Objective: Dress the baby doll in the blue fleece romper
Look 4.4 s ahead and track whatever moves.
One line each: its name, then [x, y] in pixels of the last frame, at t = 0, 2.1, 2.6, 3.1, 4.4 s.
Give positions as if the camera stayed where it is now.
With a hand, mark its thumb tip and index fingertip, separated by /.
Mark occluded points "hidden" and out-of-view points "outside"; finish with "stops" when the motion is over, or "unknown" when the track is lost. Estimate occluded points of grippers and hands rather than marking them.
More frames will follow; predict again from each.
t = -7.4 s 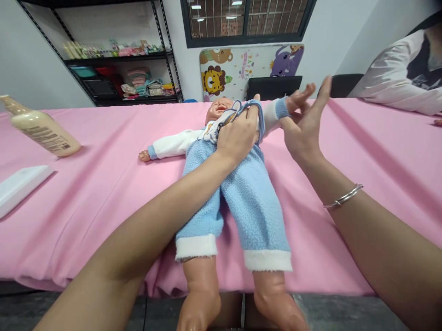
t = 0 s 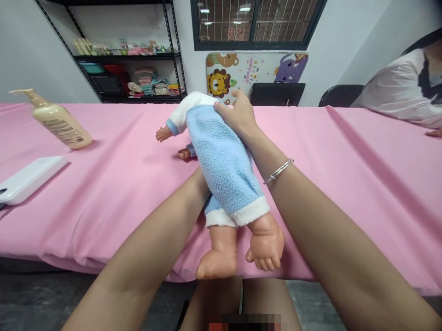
baby doll: [215, 138] [247, 143] [227, 147] [227, 147] [233, 142]
blue fleece romper: [224, 164] [253, 170] [230, 174] [230, 174] [237, 171]

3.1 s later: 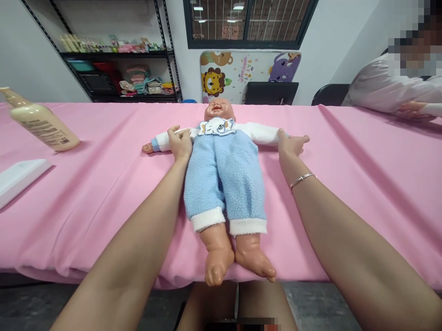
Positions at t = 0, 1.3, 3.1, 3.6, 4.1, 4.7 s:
left hand: [186, 135]/[179, 128] [199, 155]/[202, 148] [196, 136]/[193, 145] unknown
right hand: [282, 134]/[294, 132] [248, 146]/[254, 151] [253, 143]/[263, 149] [257, 138]/[256, 139] [259, 140]/[258, 143] [272, 146]/[273, 143]

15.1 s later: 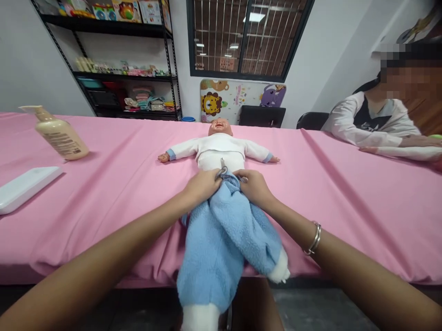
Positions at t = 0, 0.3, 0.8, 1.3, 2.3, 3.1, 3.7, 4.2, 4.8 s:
baby doll: [221, 154] [221, 154] [221, 154] [221, 154] [221, 154] [222, 150] [225, 149] [232, 146] [228, 145]
blue fleece romper: [224, 234] [220, 219] [231, 210] [258, 217] [249, 233] [239, 236] [236, 228] [217, 200] [215, 201]
left hand: [224, 178]/[225, 179] [219, 168]/[218, 172] [221, 166]/[223, 167] [223, 190]/[218, 195] [223, 192]/[217, 197] [230, 200]/[231, 198] [233, 180]/[226, 180] [219, 142]/[213, 147] [216, 154]/[215, 148]
right hand: [236, 182]/[225, 180] [234, 164]/[229, 171] [243, 162]/[240, 169] [285, 175]/[271, 179] [281, 211]/[265, 208] [212, 173]/[216, 156] [220, 156]/[219, 145] [218, 154]/[213, 152] [224, 166]/[222, 162]

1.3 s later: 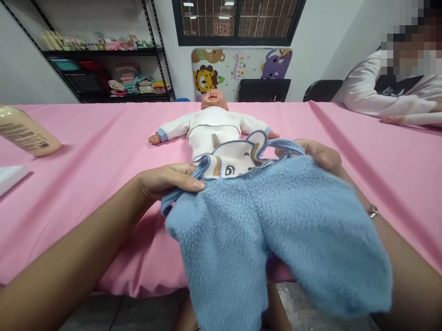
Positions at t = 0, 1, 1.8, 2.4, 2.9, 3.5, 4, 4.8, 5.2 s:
baby doll: [215, 129] [215, 129] [212, 131] [215, 129] [223, 124] [219, 124] [219, 127] [219, 125] [216, 129]
blue fleece romper: [259, 221] [247, 236] [235, 240] [231, 230] [210, 193] [208, 194] [207, 190] [210, 179] [208, 183]
left hand: [211, 186]/[206, 191] [213, 187]/[208, 191] [223, 196]/[225, 191] [225, 170]/[218, 170] [207, 121]/[201, 128] [205, 137]/[205, 130] [201, 132]/[210, 137] [188, 123]/[188, 136] [196, 131]/[200, 143]
right hand: [299, 163]/[276, 167] [288, 208]/[267, 201] [203, 160]/[207, 139] [210, 139]/[209, 125] [205, 137]/[201, 134] [215, 151]/[214, 147] [208, 183]/[199, 162] [221, 160]/[213, 153] [210, 175]/[206, 157]

